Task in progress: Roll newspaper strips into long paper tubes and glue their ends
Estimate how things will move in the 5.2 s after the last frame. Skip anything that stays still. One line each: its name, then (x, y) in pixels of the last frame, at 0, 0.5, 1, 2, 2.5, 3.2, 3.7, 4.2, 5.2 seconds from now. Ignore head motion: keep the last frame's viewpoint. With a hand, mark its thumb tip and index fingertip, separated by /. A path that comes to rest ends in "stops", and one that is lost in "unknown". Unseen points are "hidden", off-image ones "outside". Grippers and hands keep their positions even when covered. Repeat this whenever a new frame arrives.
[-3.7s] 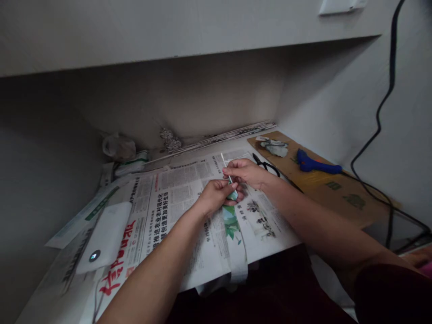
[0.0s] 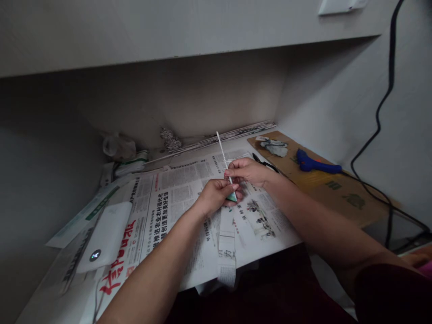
newspaper strip rolled into a thin tube: (227, 168) (229, 164) (228, 163) (227, 162) (227, 160) (220, 157) (225, 158) (227, 157) (228, 153)
right hand: (225, 172)/(229, 174) (227, 169)/(229, 171) (226, 171)/(229, 175) (225, 167)/(225, 174) (272, 146)/(274, 146) (226, 161)/(220, 168) (224, 169)/(227, 173) (227, 169)/(228, 173) (228, 167)/(230, 170)

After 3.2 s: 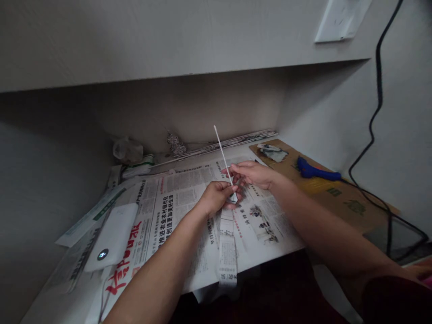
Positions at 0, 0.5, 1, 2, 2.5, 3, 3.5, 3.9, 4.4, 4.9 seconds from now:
newspaper strip rolled into a thin tube: (225, 162) (230, 163) (231, 163) (233, 159) (231, 157) (233, 156) (230, 152) (233, 150) (230, 149) (235, 149)
right hand: (231, 167)/(225, 173) (228, 174)/(231, 178) (231, 174)/(232, 178) (233, 172)/(234, 175) (231, 174)/(230, 178) (233, 172)/(234, 176) (233, 174)/(232, 176) (233, 171)/(235, 174) (234, 175)/(231, 178) (234, 170)/(234, 174)

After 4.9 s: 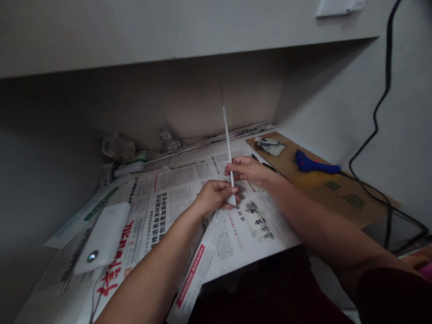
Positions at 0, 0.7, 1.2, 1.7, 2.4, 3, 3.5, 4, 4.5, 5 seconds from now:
newspaper strip rolled into a thin tube: (228, 143) (222, 143) (226, 138) (222, 139) (217, 136) (226, 134) stops
right hand: (228, 166)/(228, 170) (227, 169)/(223, 173) (228, 169)/(228, 174) (269, 146)/(269, 145) (235, 154)/(236, 160) (224, 172)/(224, 177) (227, 168)/(225, 175) (229, 170)/(225, 176) (230, 171)/(232, 176) (231, 171)/(227, 175)

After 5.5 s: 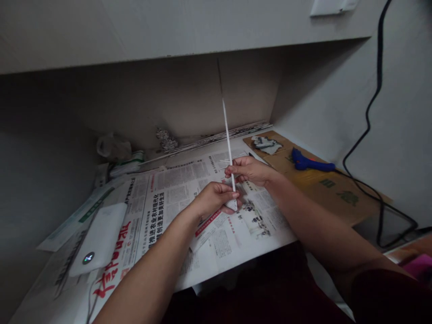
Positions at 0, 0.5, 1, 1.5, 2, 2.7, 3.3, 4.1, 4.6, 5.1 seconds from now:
newspaper strip rolled into a thin tube: (227, 134) (228, 133) (231, 131) (233, 131) (237, 130) (237, 130) (238, 131) (193, 130) stops
left hand: (241, 194)/(243, 197) (241, 193)/(242, 198) (241, 194)/(242, 196) (241, 194)/(241, 196) (240, 193)/(241, 195) (236, 192)/(240, 191) (237, 192)/(238, 189) (221, 174)/(216, 178) stops
right hand: (229, 168)/(228, 172) (229, 169)/(225, 172) (230, 165)/(230, 170) (230, 167)/(227, 170) (232, 163)/(231, 166) (232, 165)/(231, 168) (230, 163)/(227, 166) (218, 191)/(224, 192) (216, 189)/(223, 194) (221, 184)/(226, 191)

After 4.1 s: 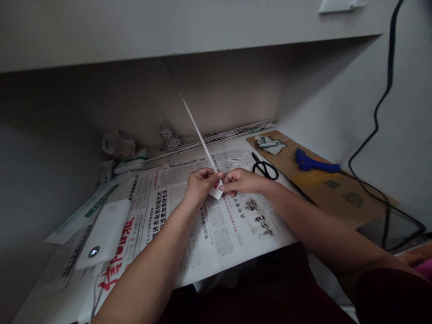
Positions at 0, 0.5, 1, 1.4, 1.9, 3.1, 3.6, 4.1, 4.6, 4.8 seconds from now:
newspaper strip rolled into a thin tube: (196, 129) (192, 128) (195, 128) (207, 127) (238, 130) (267, 152) (271, 178) (246, 201) (232, 210) (222, 218)
left hand: (224, 173)/(218, 177) (225, 173)/(217, 178) (225, 174)/(217, 179) (228, 177)/(223, 180) (243, 196)/(240, 194) (180, 174)/(177, 171) (168, 166)/(167, 165) (163, 162)/(167, 164) (156, 164)/(160, 168) (154, 163)/(159, 170)
right hand: (221, 190)/(226, 191) (218, 188)/(225, 193) (224, 183)/(229, 190) (225, 197)/(229, 198) (235, 160)/(230, 165) (228, 162)/(224, 160) (203, 204)/(198, 207) (229, 200)/(232, 206) (218, 213)/(222, 211) (213, 212)/(215, 224)

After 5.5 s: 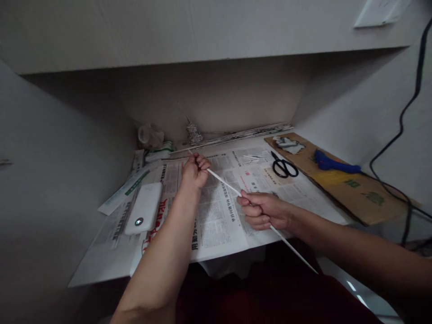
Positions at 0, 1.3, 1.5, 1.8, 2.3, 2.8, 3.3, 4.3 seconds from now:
left hand: (192, 153)/(195, 157) (199, 152)/(202, 157) (196, 153)/(203, 156) (197, 154)/(202, 153) (210, 150)/(212, 152) (210, 152)/(214, 151) (209, 154)/(213, 156) (215, 156)/(218, 158)
right hand: (241, 193)/(247, 208) (230, 183)/(231, 194) (228, 182)/(226, 193) (220, 181)/(226, 187) (225, 176)/(226, 188) (229, 176)/(233, 188) (224, 174)/(225, 183) (224, 172)/(223, 183)

